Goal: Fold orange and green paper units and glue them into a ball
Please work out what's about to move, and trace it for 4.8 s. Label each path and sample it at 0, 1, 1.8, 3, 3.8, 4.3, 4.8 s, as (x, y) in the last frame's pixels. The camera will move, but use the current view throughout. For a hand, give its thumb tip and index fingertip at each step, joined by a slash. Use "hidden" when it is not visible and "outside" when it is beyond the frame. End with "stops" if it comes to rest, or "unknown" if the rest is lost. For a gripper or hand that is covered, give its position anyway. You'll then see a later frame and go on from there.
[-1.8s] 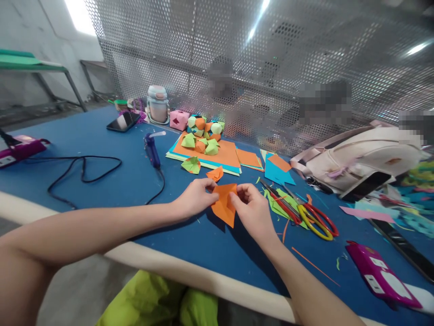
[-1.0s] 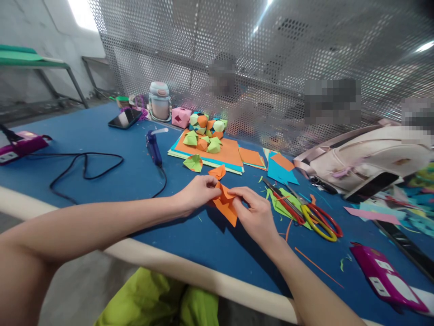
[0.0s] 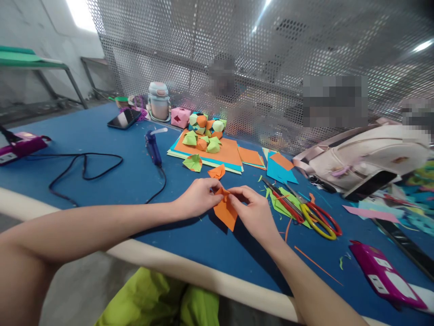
left hand: (220, 196)/(224, 198) (226, 198)/(228, 196) (221, 194)/(227, 200) (224, 191)/(224, 197) (223, 188)/(224, 193) (223, 200)/(223, 201) (221, 202)/(223, 197)
right hand: (232, 195)/(225, 195) (233, 195)/(229, 196) (231, 193)/(225, 196) (231, 194)/(224, 195) (236, 194)/(227, 197) (234, 197)/(227, 200) (233, 200)/(229, 186)

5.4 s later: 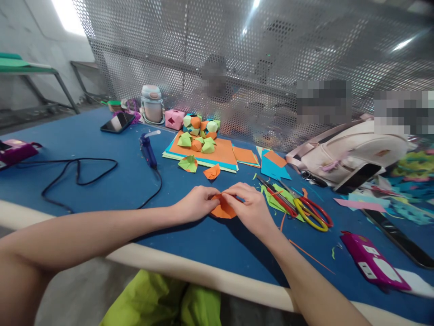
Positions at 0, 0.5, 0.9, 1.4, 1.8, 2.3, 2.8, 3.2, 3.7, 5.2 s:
orange folded paper unit: (223, 207) (221, 187) (221, 192) (218, 196) (219, 196) (220, 196) (219, 197) (219, 193) (219, 193) (217, 198)
left hand: (216, 201)/(222, 206) (217, 188)/(216, 185) (222, 187)/(221, 192) (220, 187)/(219, 193) (222, 188)/(221, 193) (222, 192)/(222, 192) (221, 193)/(223, 191) (222, 188)/(226, 185) (222, 186)/(225, 189) (217, 195)/(223, 193)
right hand: (225, 195)/(221, 200) (222, 192)/(226, 182) (226, 192)/(223, 187) (230, 192)/(220, 190) (228, 193)/(221, 192) (223, 192)/(222, 189) (226, 190)/(224, 189) (225, 190)/(225, 193) (228, 188)/(225, 190) (223, 194)/(221, 193)

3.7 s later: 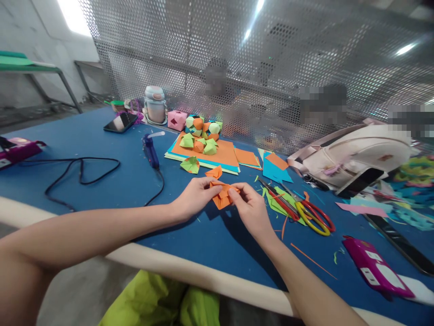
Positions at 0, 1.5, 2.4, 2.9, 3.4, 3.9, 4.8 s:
orange folded paper unit: (222, 195) (220, 200) (219, 199) (218, 201) (220, 205) (221, 209) (220, 200)
left hand: (225, 188)/(227, 191) (219, 197)/(225, 195) (219, 197)/(222, 201) (220, 200)/(219, 205) (221, 202)/(215, 208) (220, 205)/(216, 211) (220, 196)/(218, 202)
right hand: (230, 190)/(228, 191) (226, 196)/(223, 195) (228, 196)/(222, 200) (224, 196)/(220, 193) (227, 196)/(220, 198) (224, 197)/(219, 201) (227, 195)/(222, 198)

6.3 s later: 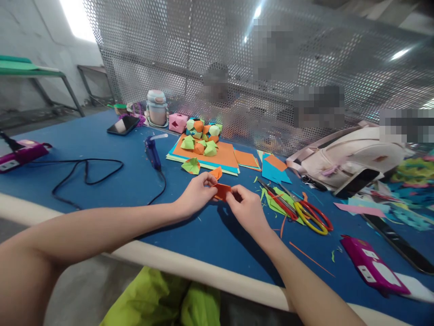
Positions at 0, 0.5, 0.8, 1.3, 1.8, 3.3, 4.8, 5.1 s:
orange folded paper unit: (222, 192) (220, 193) (219, 196) (234, 185) (242, 178) (226, 194) (221, 189) (222, 188)
orange folded paper unit: (216, 173) (216, 173) (216, 173) (216, 173) (218, 180) (218, 195) (216, 189) (217, 189)
left hand: (217, 190)/(218, 185) (219, 191)/(218, 195) (220, 195)/(221, 196) (221, 181)/(223, 178) (213, 180)/(217, 183) (222, 194)/(224, 194) (217, 190)/(224, 185) (218, 191)/(226, 185)
right hand: (228, 192)/(228, 201) (227, 193)/(227, 202) (225, 194)/(226, 203) (241, 182)/(237, 187) (249, 176)/(246, 182) (234, 188)/(230, 191) (228, 192)/(229, 195) (230, 189)/(231, 192)

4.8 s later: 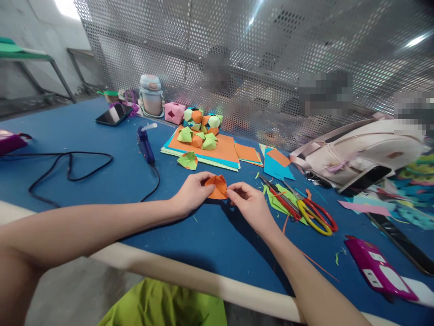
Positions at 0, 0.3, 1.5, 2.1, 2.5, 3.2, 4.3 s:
orange folded paper unit: (220, 187) (221, 186) (225, 192) (244, 180) (232, 189) (222, 188) (225, 189)
left hand: (215, 188)/(223, 183) (216, 189)/(225, 183) (224, 190)/(227, 183) (220, 188)/(221, 185) (224, 186)/(221, 185) (221, 183)/(221, 182) (222, 188)/(225, 179)
right hand: (227, 190)/(227, 194) (229, 188)/(230, 190) (232, 186)/(234, 194) (252, 176)/(253, 181) (236, 184)/(239, 189) (226, 190)/(232, 194) (236, 191)/(234, 195)

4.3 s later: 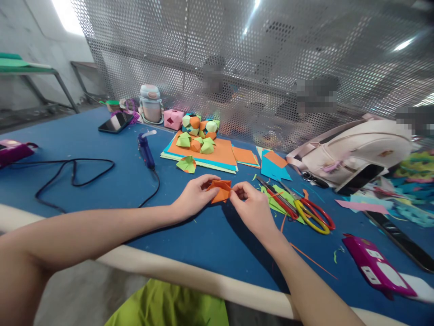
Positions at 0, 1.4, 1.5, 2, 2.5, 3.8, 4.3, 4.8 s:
orange folded paper unit: (222, 190) (222, 199) (222, 199) (220, 199) (221, 198) (220, 199) (217, 192) (218, 191)
orange folded paper unit: (216, 191) (218, 199) (218, 199) (217, 199) (217, 201) (216, 201) (213, 192) (214, 190)
left hand: (219, 190)/(223, 181) (221, 196)/(225, 192) (221, 198)/(222, 192) (221, 192)/(217, 191) (221, 193)/(220, 193) (220, 199)/(215, 198) (216, 191)/(213, 189) (216, 187)/(221, 184)
right hand: (233, 192)/(231, 196) (230, 188)/(221, 188) (229, 188)/(220, 188) (227, 190)/(221, 188) (225, 198)/(221, 190) (223, 194)/(220, 196) (223, 190)/(224, 194) (221, 194)/(225, 204)

